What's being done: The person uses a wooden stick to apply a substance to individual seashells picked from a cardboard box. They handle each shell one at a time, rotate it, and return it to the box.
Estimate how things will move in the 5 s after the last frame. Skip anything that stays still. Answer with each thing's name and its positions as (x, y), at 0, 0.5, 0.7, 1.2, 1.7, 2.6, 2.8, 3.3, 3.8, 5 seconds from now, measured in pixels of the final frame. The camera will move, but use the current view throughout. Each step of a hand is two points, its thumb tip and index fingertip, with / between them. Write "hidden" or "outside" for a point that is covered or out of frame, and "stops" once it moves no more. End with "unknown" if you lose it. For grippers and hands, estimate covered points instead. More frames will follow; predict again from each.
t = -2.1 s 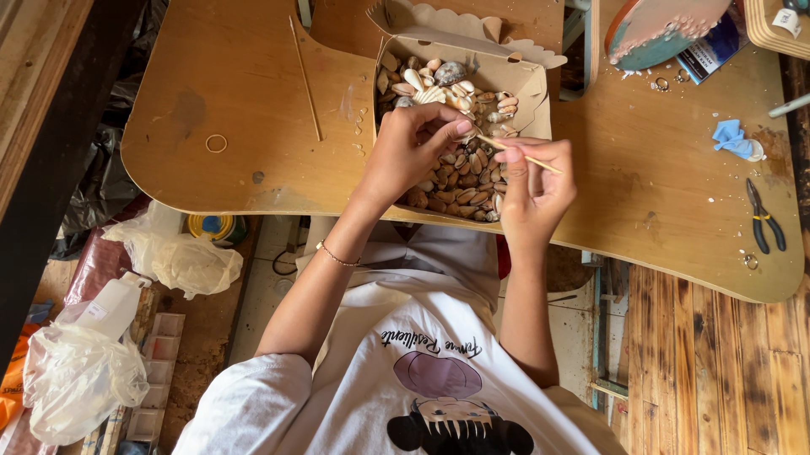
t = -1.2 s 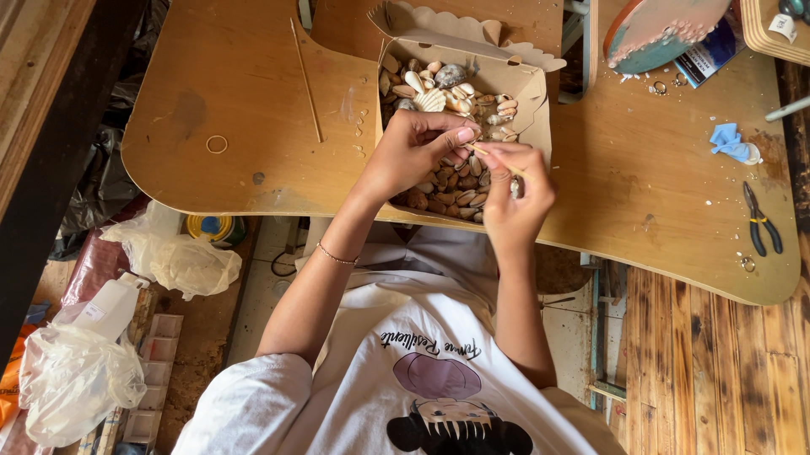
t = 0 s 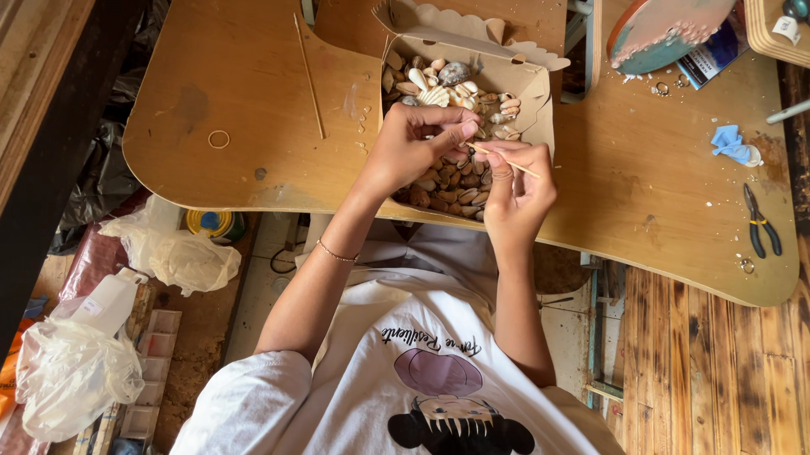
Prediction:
short wooden stick: (504, 161) (526, 152) (526, 152) (545, 148) (561, 150) (536, 167) (529, 177) (500, 182) (528, 174) (513, 178)
left hand: (478, 128)/(479, 114) (418, 94)/(423, 75) (412, 92)/(409, 81) (424, 103)/(432, 92) (489, 202)/(517, 194) (493, 171)/(496, 133) (494, 176)/(503, 135) (484, 138)/(499, 128) (484, 140)/(496, 129) (486, 153)/(491, 140)
right hand: (495, 148)/(493, 159) (522, 145)/(523, 154) (521, 143)/(523, 156) (544, 141)/(546, 149) (564, 141)/(560, 147) (536, 160)/(534, 163) (522, 162)/(522, 172) (492, 163)/(484, 176) (518, 161)/(510, 170) (515, 162)/(505, 177)

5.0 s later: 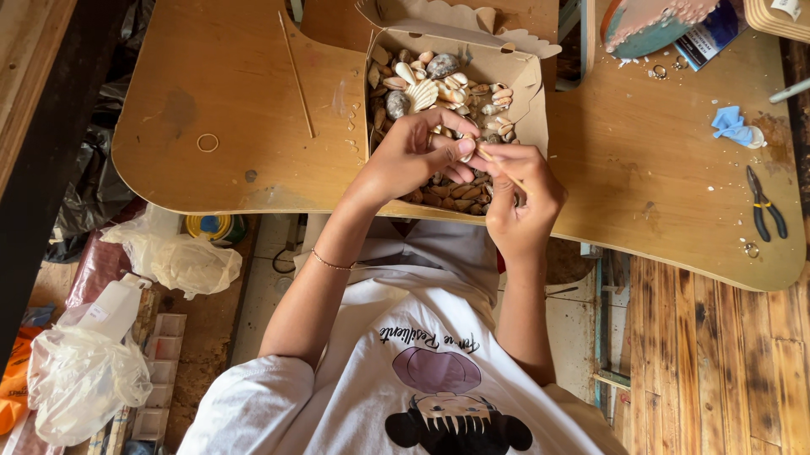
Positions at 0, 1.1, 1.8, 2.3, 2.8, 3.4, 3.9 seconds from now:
short wooden stick: (501, 173) (531, 149) (535, 148) (528, 167) (501, 170) (520, 173) (501, 163)
left hand: (473, 148)/(480, 134) (390, 102)/(385, 100) (475, 203)/(471, 200) (469, 144)/(467, 114) (468, 156)/(464, 131) (459, 131)/(466, 114) (464, 139)/(468, 117)
right hand: (502, 157)/(493, 172) (527, 141)/(533, 152) (530, 139)/(529, 147) (528, 159)/(527, 161) (498, 164)/(496, 168) (504, 159)/(499, 163) (497, 150)/(495, 160)

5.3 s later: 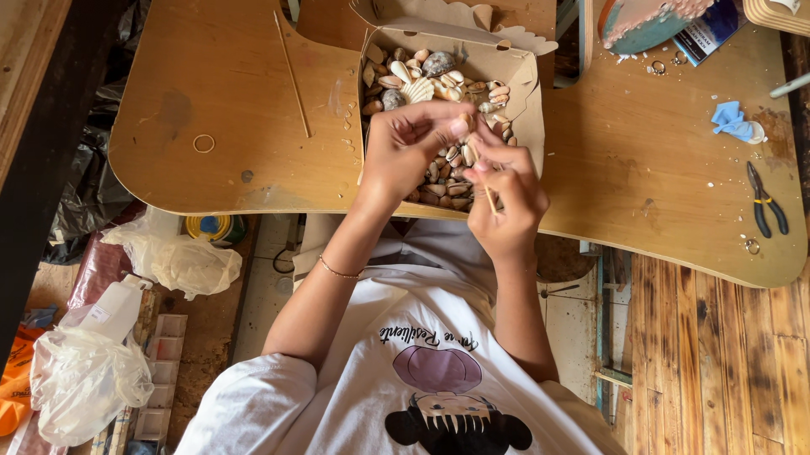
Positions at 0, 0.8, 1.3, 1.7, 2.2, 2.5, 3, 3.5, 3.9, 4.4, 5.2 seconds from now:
short wooden stick: (487, 190) (508, 147) (505, 150) (509, 153) (515, 147) (517, 149) (527, 154) (522, 159) (524, 147) (491, 148) (518, 131)
grey-brown cowrie shell: hidden hidden hidden hidden hidden (464, 127) (463, 129) (474, 139) (471, 146) (461, 132) (467, 135)
left hand: (475, 120)/(472, 101) (392, 101)/(391, 81) (445, 181)/(449, 170) (454, 188)/(455, 171) (480, 162)/(483, 150) (471, 133)/(481, 107) (474, 140)/(476, 111) (480, 158)/(484, 123) (473, 156)/(485, 128) (458, 139)/(459, 113) (473, 146)/(475, 118)
right hand: (470, 165)/(472, 174) (502, 139)/(509, 151) (501, 141)/(508, 150) (503, 140)/(509, 150) (506, 140)/(506, 146) (519, 141)/(518, 150) (529, 149)/(529, 150) (517, 148)/(518, 153) (519, 136)/(517, 146) (484, 139)/(475, 153) (525, 121)/(528, 131)

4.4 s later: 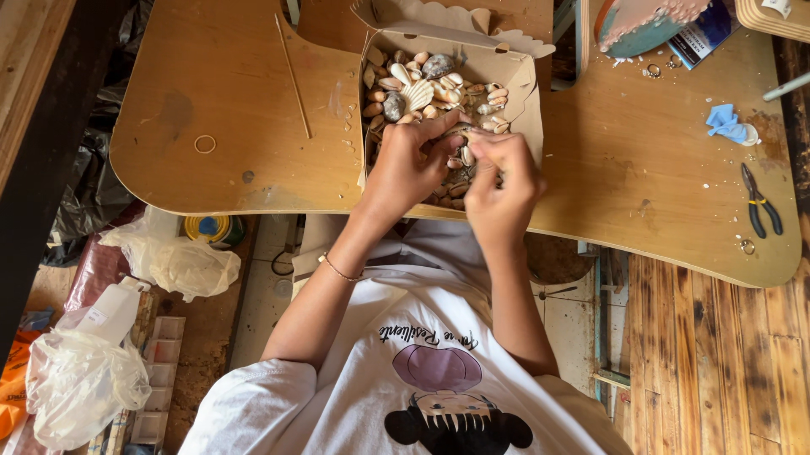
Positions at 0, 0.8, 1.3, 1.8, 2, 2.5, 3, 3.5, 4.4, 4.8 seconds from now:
short wooden stick: (491, 147) (517, 131) (524, 139) (491, 137) (485, 140) (493, 136) (500, 147) (475, 144) (509, 135) (509, 128)
grey-brown cowrie shell: (461, 131) (466, 134) (470, 134) (447, 116) (446, 114) (451, 119) (456, 121) (457, 109) (467, 118) (451, 115)
left hand: (457, 139)/(458, 113) (472, 146)/(475, 118) (469, 143)/(478, 118) (443, 102)/(458, 86) (442, 105)/(455, 91) (452, 116)/(460, 101) (459, 119)/(469, 99) (454, 102)/(465, 89) (467, 114)/(475, 98) (440, 97)/(476, 110)
right hand: (484, 138)/(475, 152) (523, 121)/(527, 130) (520, 130)/(521, 138) (479, 128)/(483, 137) (470, 124)/(474, 138) (483, 125)/(483, 136) (488, 130)/(488, 148) (463, 132)/(463, 137) (496, 119)/(495, 138) (510, 118)/(505, 121)

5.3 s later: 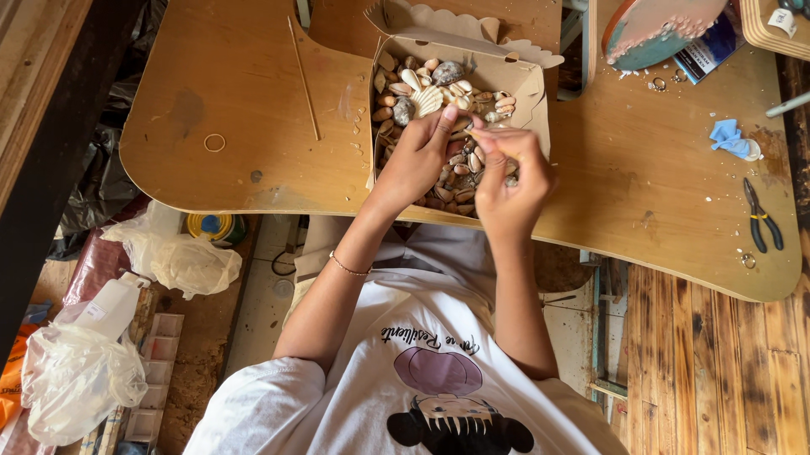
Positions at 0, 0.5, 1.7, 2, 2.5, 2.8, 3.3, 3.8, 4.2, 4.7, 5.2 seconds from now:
short wooden stick: (497, 144) (509, 137) (509, 135) (510, 131) (494, 143) (509, 132) (501, 119) (480, 82) (484, 81) (488, 79) (551, 113)
grey-brown cowrie shell: (461, 125) (461, 130) (460, 135) (459, 135) (459, 136) (461, 137) (454, 130) (433, 94) (436, 98) (438, 91) (472, 120)
left hand: (465, 102)/(490, 131) (468, 107)/(471, 149) (456, 115)/(451, 150) (458, 116)/(455, 151) (457, 118)/(447, 156) (459, 121)/(448, 156) (457, 109)/(465, 144) (434, 73)/(443, 101) (438, 79)/(428, 108) (437, 71)/(440, 102) (464, 113)/(489, 101)
right hand: (493, 130)/(487, 147) (502, 123)/(502, 140) (499, 124)/(503, 137) (504, 120)/(514, 129) (479, 130)/(488, 150) (499, 122)/(506, 129) (496, 108)/(503, 115) (469, 75)/(478, 89) (467, 74)/(481, 83) (474, 72)/(486, 79) (559, 103)/(553, 105)

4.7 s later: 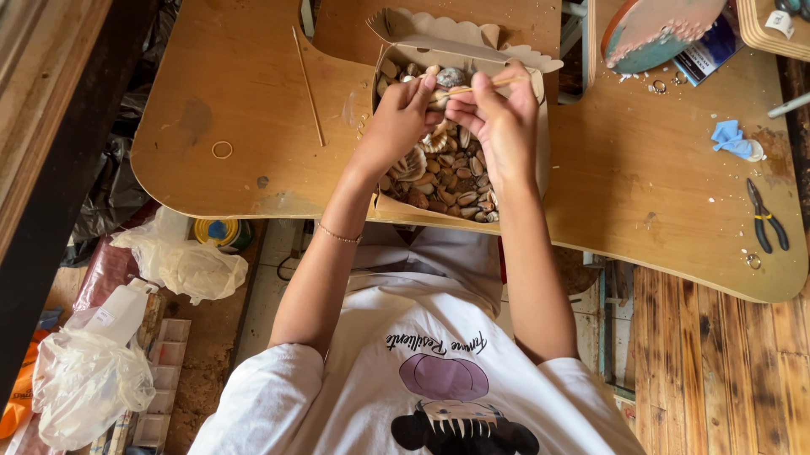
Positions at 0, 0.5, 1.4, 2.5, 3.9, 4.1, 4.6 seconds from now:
short wooden stick: (487, 85) (548, 117) (553, 166) (554, 185) (551, 170) (549, 168) (541, 161)
grey-brown cowrie shell: (438, 97) (471, 125) (480, 150) (487, 155) (486, 152) (484, 158) (483, 150)
left hand: (438, 78)/(441, 108) (463, 118)/(488, 106) (477, 152)/(500, 127) (487, 162)/(510, 132) (481, 153)/(509, 130) (481, 159)/(508, 135) (479, 147)/(506, 127)
right hand: (473, 79)/(485, 85) (556, 107)/(551, 109) (552, 152)/(556, 160) (538, 167)/(545, 171) (544, 155)/(550, 156) (542, 155)/(543, 158) (535, 149)/(537, 154)

